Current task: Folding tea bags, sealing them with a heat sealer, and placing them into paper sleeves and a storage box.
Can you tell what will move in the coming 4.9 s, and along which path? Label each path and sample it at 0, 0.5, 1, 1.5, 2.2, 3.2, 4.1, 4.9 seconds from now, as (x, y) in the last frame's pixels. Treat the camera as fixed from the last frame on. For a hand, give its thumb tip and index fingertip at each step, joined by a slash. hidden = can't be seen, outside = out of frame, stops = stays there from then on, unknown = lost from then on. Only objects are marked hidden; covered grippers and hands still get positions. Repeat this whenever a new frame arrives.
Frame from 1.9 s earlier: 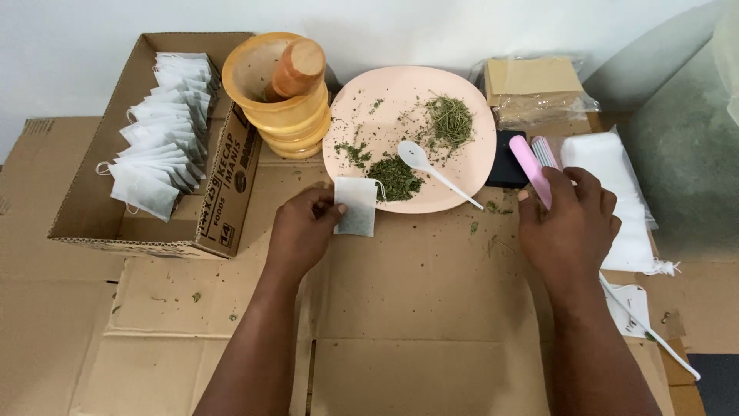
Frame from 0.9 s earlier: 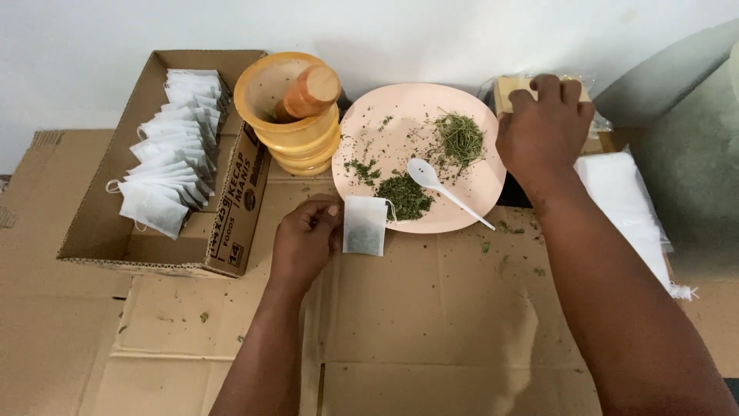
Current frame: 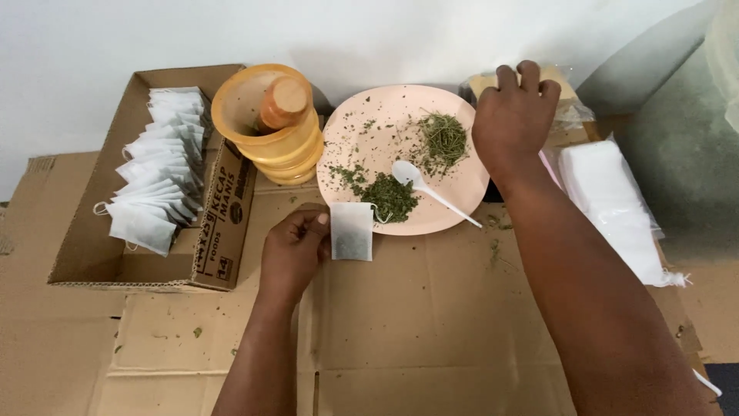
brown paper sleeve: (514, 83) (456, 95) (448, 102) (330, 221) (358, 283) (395, 281) (393, 288) (399, 289)
left hand: (323, 217)/(334, 224) (324, 218)/(336, 222) (325, 210)/(335, 217) (325, 214)/(341, 208) (371, 238)/(367, 221) (379, 246)/(383, 234) (406, 267)/(394, 242) (413, 269)/(397, 235)
right hand: (497, 105)/(498, 103) (473, 100)/(475, 101) (474, 114)/(478, 113) (429, 183)/(432, 206) (433, 247)/(440, 211) (441, 236)/(446, 215) (430, 252)/(441, 237) (429, 251)/(437, 234)

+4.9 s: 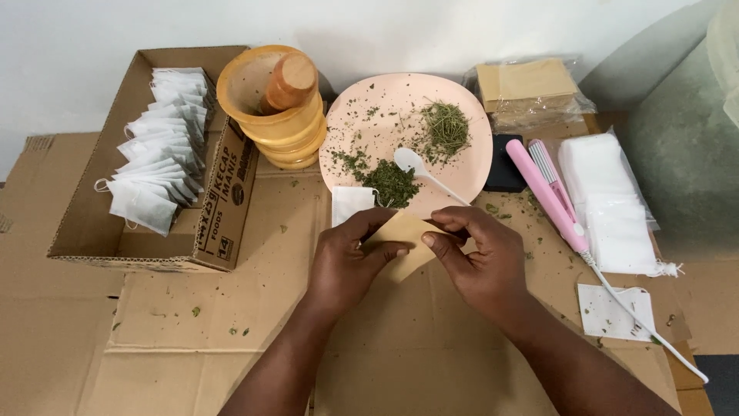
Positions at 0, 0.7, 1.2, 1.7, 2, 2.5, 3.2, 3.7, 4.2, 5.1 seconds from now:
brown paper sleeve: (405, 244) (405, 247) (402, 251) (402, 265) (400, 267) (405, 269) (413, 235) (416, 234) (411, 231) (418, 232)
left hand: (413, 249)/(398, 216) (407, 245)/(396, 220) (410, 237)/(398, 212) (398, 240)/(394, 233) (394, 233)/(392, 235) (408, 241)/(407, 241) (398, 245)/(411, 219) (401, 242)/(408, 223) (397, 237)/(406, 220) (400, 243)/(406, 220)
right hand: (429, 232)/(437, 215) (425, 232)/(422, 212) (424, 236)/(414, 222) (427, 234)/(413, 222) (423, 235)/(411, 228) (423, 235)/(428, 229) (431, 235)/(440, 227) (434, 229)/(443, 229) (426, 238)/(434, 230) (435, 236)/(446, 238)

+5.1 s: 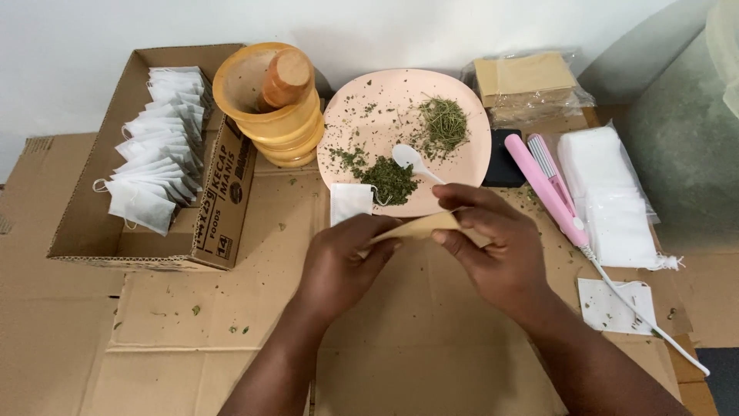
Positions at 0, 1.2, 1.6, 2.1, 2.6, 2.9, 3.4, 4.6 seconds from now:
brown paper sleeve: (416, 228) (417, 216) (412, 218) (415, 230) (399, 258) (399, 277) (385, 265) (388, 260)
left hand: (397, 238)/(404, 216) (378, 223)/(378, 208) (364, 217)/(374, 207) (366, 229)/(389, 219) (391, 333)/(395, 209) (388, 318)/(415, 224) (386, 294)/(404, 225) (368, 305)/(387, 220)
right hand: (432, 231)/(444, 233) (445, 223)/(436, 200) (432, 238)/(425, 203) (439, 245)/(421, 224) (430, 255)/(460, 280) (414, 263)/(444, 290) (396, 273)/(419, 282) (419, 251)/(451, 278)

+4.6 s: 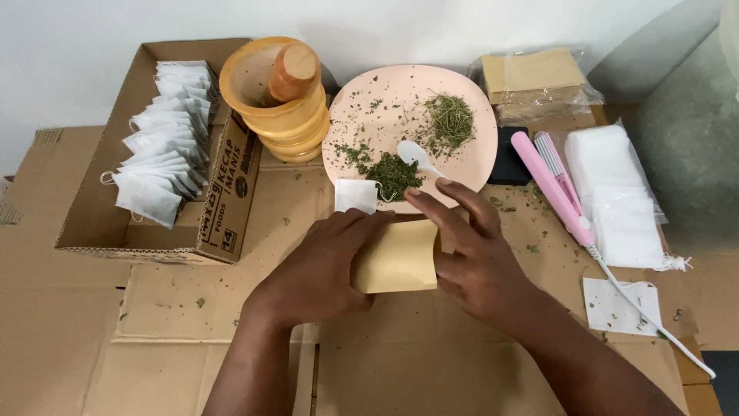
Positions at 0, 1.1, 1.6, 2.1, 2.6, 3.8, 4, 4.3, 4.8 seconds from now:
filled white tea bag: (354, 199) (354, 199) (354, 199) (354, 199) (354, 199) (374, 197) (412, 206) (419, 223) (416, 227)
brown paper sleeve: (393, 257) (384, 251) (376, 261) (366, 258) (356, 255) (324, 230) (338, 228) (352, 228) (358, 230)
left hand: (372, 300)/(392, 216) (378, 296)/(389, 219) (376, 300)/(389, 224) (369, 302)/(380, 218) (367, 290)/(382, 220) (336, 262)/(343, 193) (346, 262)/(349, 194) (359, 259)/(361, 196) (368, 258)/(371, 196)
right hand: (425, 248)/(456, 275) (407, 260)/(404, 248) (402, 276)/(398, 275) (398, 275)/(385, 271) (395, 275)/(381, 268) (377, 192)/(381, 181) (429, 191)/(427, 187) (437, 206)/(435, 201) (429, 210)/(429, 205)

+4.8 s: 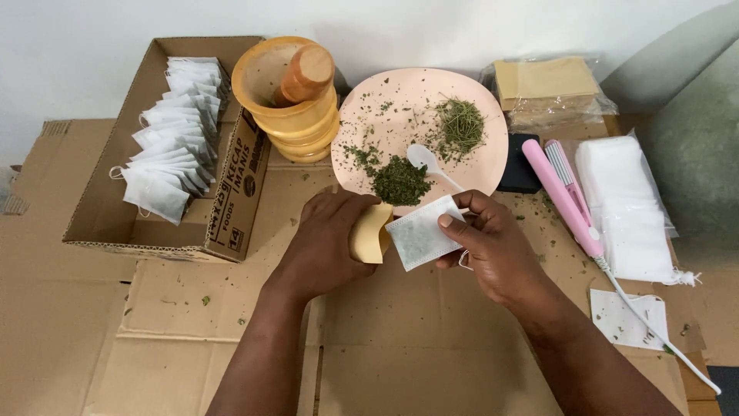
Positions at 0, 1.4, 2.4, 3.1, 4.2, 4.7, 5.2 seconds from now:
filled white tea bag: (426, 232) (415, 245) (410, 248) (409, 273) hidden hidden hidden
brown paper sleeve: (367, 233) (381, 243) (385, 248) (387, 263) (406, 258) (410, 230) (412, 232)
left hand: (377, 262)/(381, 199) (382, 273)/(391, 206) (385, 279)/(395, 211) (393, 298)/(413, 225) (390, 266)/(417, 237) (370, 221)/(377, 207) (362, 207)/(378, 202)
right hand: (439, 215)/(438, 210) (417, 242)/(432, 230) (419, 241)/(430, 227) (411, 267)/(402, 261) (410, 278)/(447, 284) (425, 254)/(416, 219) (420, 265)/(408, 216)

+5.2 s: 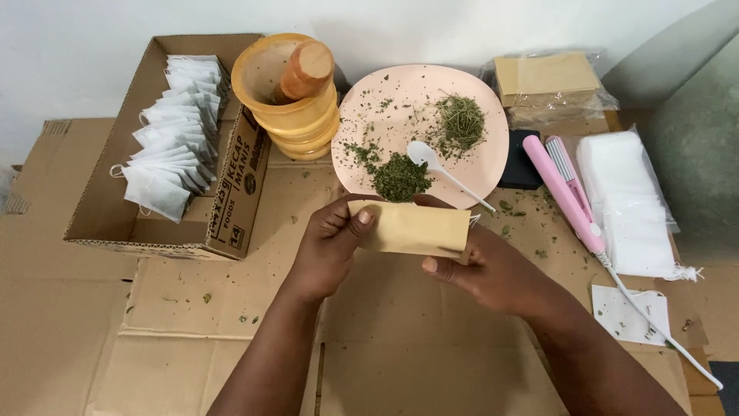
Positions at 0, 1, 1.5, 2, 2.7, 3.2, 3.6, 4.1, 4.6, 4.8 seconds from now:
brown paper sleeve: (411, 229) (415, 230) (418, 232) (401, 218) (403, 220) (403, 220) (408, 226) (416, 236) (423, 241) (415, 243)
left hand: (361, 205)/(377, 199) (397, 222)/(407, 197) (400, 227)/(412, 205) (368, 217)/(375, 211) (367, 217)/(375, 209) (373, 221)/(379, 207) (377, 224)/(388, 215) (393, 237)/(404, 221) (395, 253)/(428, 225) (409, 244)/(424, 226)
right hand: (420, 262)/(407, 213) (418, 274)/(421, 203) (423, 264)/(426, 196) (474, 220)/(478, 205) (465, 223)/(463, 209) (449, 241)/(451, 227) (433, 258)/(469, 268) (434, 254)/(427, 246) (422, 261)/(435, 259) (422, 259)/(430, 246)

